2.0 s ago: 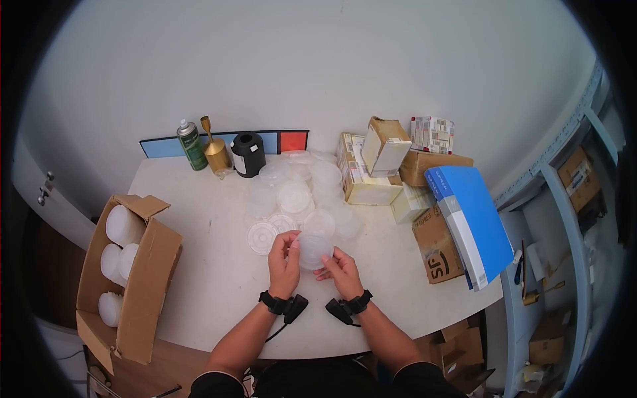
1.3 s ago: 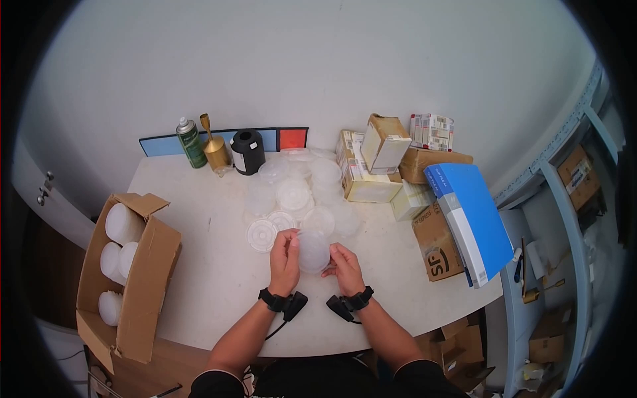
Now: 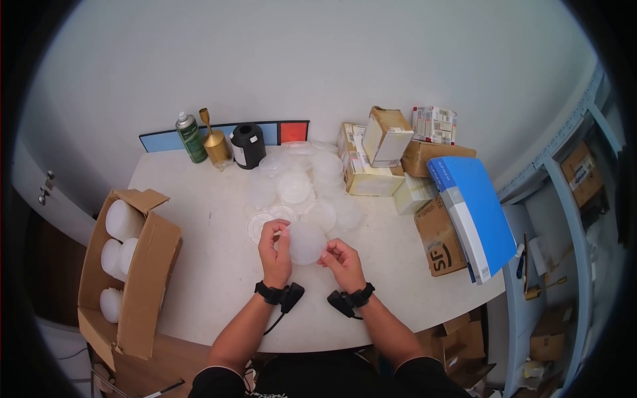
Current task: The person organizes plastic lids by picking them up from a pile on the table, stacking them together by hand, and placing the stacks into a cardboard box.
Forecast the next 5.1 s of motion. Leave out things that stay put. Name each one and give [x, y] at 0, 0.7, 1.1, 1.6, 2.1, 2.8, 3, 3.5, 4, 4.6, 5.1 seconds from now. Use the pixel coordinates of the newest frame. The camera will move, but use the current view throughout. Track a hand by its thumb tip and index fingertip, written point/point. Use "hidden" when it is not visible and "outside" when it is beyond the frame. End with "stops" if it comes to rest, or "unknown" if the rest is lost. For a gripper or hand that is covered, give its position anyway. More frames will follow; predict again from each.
stack of translucent plastic lids: [306, 243] [309, 241] [306, 239] [307, 241] [310, 242] [325, 235] [325, 235] [325, 235] [313, 244] [303, 245] [301, 246]
clear ribbed plastic lid: [262, 227] [262, 227] [262, 227] [262, 227] [262, 227] [262, 227] [264, 228] [263, 228] [294, 242] hidden hidden
left hand: [284, 231]/[286, 229] [287, 230]/[289, 227] [283, 230]/[285, 226] [286, 230]/[284, 226] [292, 232]/[287, 225] [273, 233]/[252, 211] [276, 235]/[253, 210] [266, 224]/[264, 213] [283, 230]/[286, 224] [295, 236]/[294, 223] [296, 238]/[294, 223]
right hand: [321, 253]/[321, 253] [326, 249]/[325, 247] [319, 255]/[318, 251] [314, 262]/[313, 254] [318, 254]/[315, 249] [335, 243]/[329, 243] [335, 243]/[330, 243] [335, 243]/[331, 243] [322, 250]/[319, 247] [314, 261]/[309, 249] [312, 264]/[307, 253]

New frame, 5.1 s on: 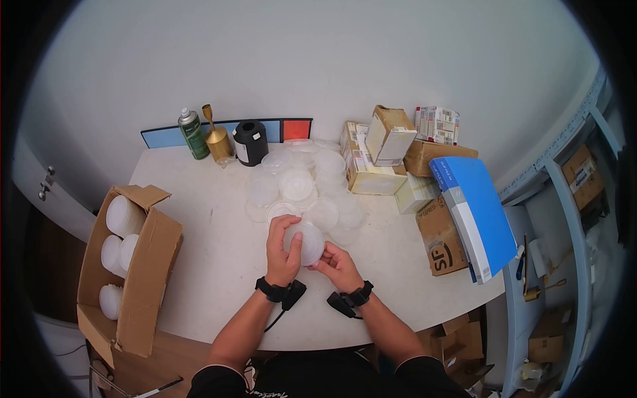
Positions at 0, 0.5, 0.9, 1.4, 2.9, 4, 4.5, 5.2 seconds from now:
stack of translucent plastic lids: [304, 244] [303, 244] [319, 237] [349, 226] [330, 230] [303, 247] [302, 247] [324, 232]
clear ribbed plastic lid: [284, 214] [284, 214] [284, 214] [284, 214] [299, 256] hidden hidden hidden
left hand: [298, 235]/[297, 221] [297, 232]/[292, 216] [297, 230]/[291, 218] [305, 243]/[293, 228] [291, 241]/[296, 239] [297, 235]/[296, 227] [297, 233]/[293, 223] [292, 231]/[279, 219]
right hand: [314, 262]/[309, 251] [311, 265]/[307, 252] [328, 248]/[325, 243] [355, 236]/[353, 229] [335, 239]/[336, 239] [311, 264]/[309, 254] [311, 265]/[308, 254] [333, 243]/[331, 238]

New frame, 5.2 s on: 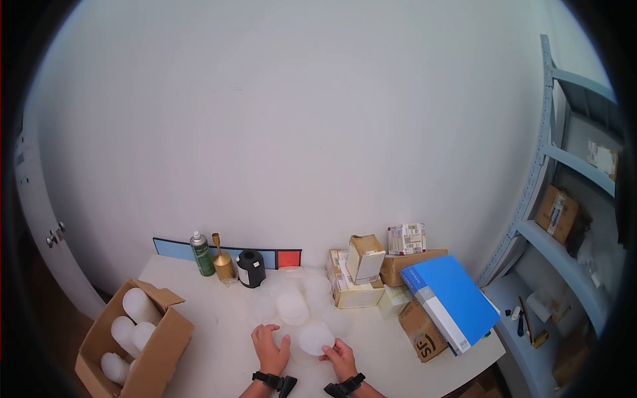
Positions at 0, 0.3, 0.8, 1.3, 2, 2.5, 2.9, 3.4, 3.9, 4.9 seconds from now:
stack of translucent plastic lids: [316, 338] [324, 336] [329, 335] [333, 329] [337, 331] stops
clear round plastic lid: [309, 352] [309, 352] [309, 352] [309, 352] [309, 352] [309, 352] [309, 352] [309, 352] [309, 352] [291, 348]
left hand: [289, 338]/[277, 329] [299, 347]/[280, 331] [295, 342]/[279, 332] [301, 347]/[286, 334] [309, 354]/[296, 339] [311, 359]/[300, 342] [312, 361]/[300, 342] [314, 364]/[301, 341] [309, 355]/[298, 337] [287, 343]/[288, 333]
right hand: [324, 346]/[322, 343] [330, 342]/[326, 339] [336, 343]/[334, 337] [340, 336]/[339, 329] [344, 338]/[343, 331] stops

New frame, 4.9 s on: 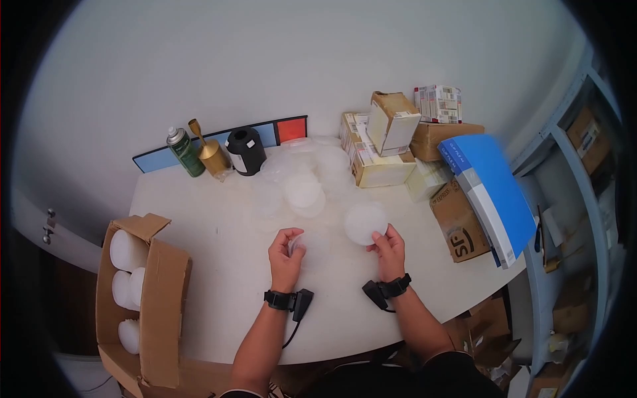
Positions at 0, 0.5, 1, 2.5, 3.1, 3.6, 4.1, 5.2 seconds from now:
stack of translucent plastic lids: [365, 224] [354, 232] [349, 237] [325, 261] [324, 261] [334, 251] [411, 219] [409, 222]
clear round plastic lid: [307, 249] [302, 249] [302, 256] [322, 253] hidden hidden hidden hidden
left hand: [302, 246]/[302, 232] [303, 247]/[301, 230] [296, 248]/[301, 233] [323, 252]/[319, 241] [323, 244]/[318, 241] [313, 241]/[311, 237] [317, 247]/[295, 227] [339, 260]/[328, 233]
right hand: [374, 232]/[371, 229] [364, 238]/[361, 237] [358, 245]/[355, 242] [336, 268]/[332, 262] [336, 264]/[333, 265] [348, 253]/[345, 246] [418, 219]/[420, 216] [353, 244]/[349, 235]

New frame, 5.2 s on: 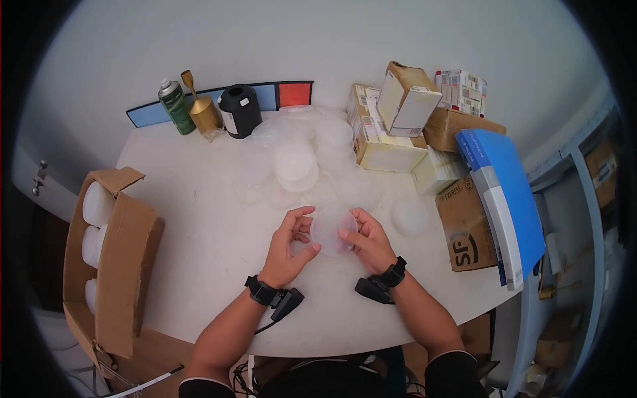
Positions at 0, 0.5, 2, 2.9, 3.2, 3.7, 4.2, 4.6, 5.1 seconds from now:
translucent round plastic lid: [332, 231] [331, 227] [410, 213] hidden hidden hidden hidden hidden hidden
translucent round plastic lid: hidden hidden hidden [294, 227] [300, 228] [302, 232] [326, 250] [427, 210] [411, 214]
left hand: [322, 247]/[315, 213] [316, 233]/[316, 238] [321, 241]/[320, 236] [299, 229]/[288, 212] [308, 233]/[295, 214] [296, 225]/[296, 220] [321, 245]/[322, 237] [321, 246]/[312, 218] [319, 246]/[312, 231]
right hand: [342, 230]/[339, 220] [331, 250]/[352, 214] [403, 223]/[426, 203] [329, 239]/[343, 208] [341, 248]/[353, 217] [337, 255]/[347, 224] [326, 273]/[334, 239] [412, 222]/[437, 198] [403, 228]/[424, 204]

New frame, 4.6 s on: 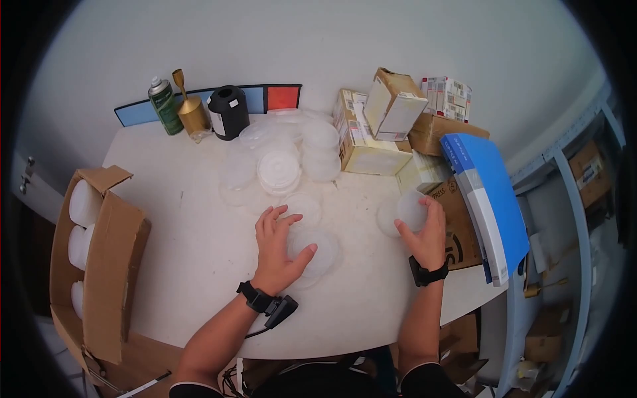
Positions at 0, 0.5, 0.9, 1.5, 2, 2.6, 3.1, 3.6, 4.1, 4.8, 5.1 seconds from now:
translucent round plastic lid: [412, 211] [397, 216] [397, 216] hidden hidden hidden hidden hidden hidden hidden hidden
translucent round plastic lid: [317, 250] [317, 250] [311, 249] [321, 244] [325, 246] [332, 243] [402, 216] [397, 216] [398, 215] hidden hidden
translucent round plastic lid: hidden hidden hidden hidden hidden hidden [320, 254] [320, 254] [322, 256] [320, 259] [334, 251]
left hand: [309, 247]/[300, 219] [307, 247]/[300, 232] [294, 234]/[289, 229] [302, 240]/[294, 235] [307, 246]/[304, 246] [313, 253]/[312, 248] [308, 250]/[300, 223] [326, 269]/[309, 227] [330, 278]/[311, 225] [326, 280]/[320, 233] [320, 259]/[316, 237]
right hand: [398, 223]/[422, 200] [389, 229]/[409, 205] [388, 223]/[409, 202] [337, 254]/[345, 248] [334, 257]/[345, 239] [334, 263]/[349, 227] [402, 230]/[418, 207] [395, 233]/[411, 207] [393, 226]/[413, 201] [342, 258]/[345, 232] [345, 260]/[346, 251]

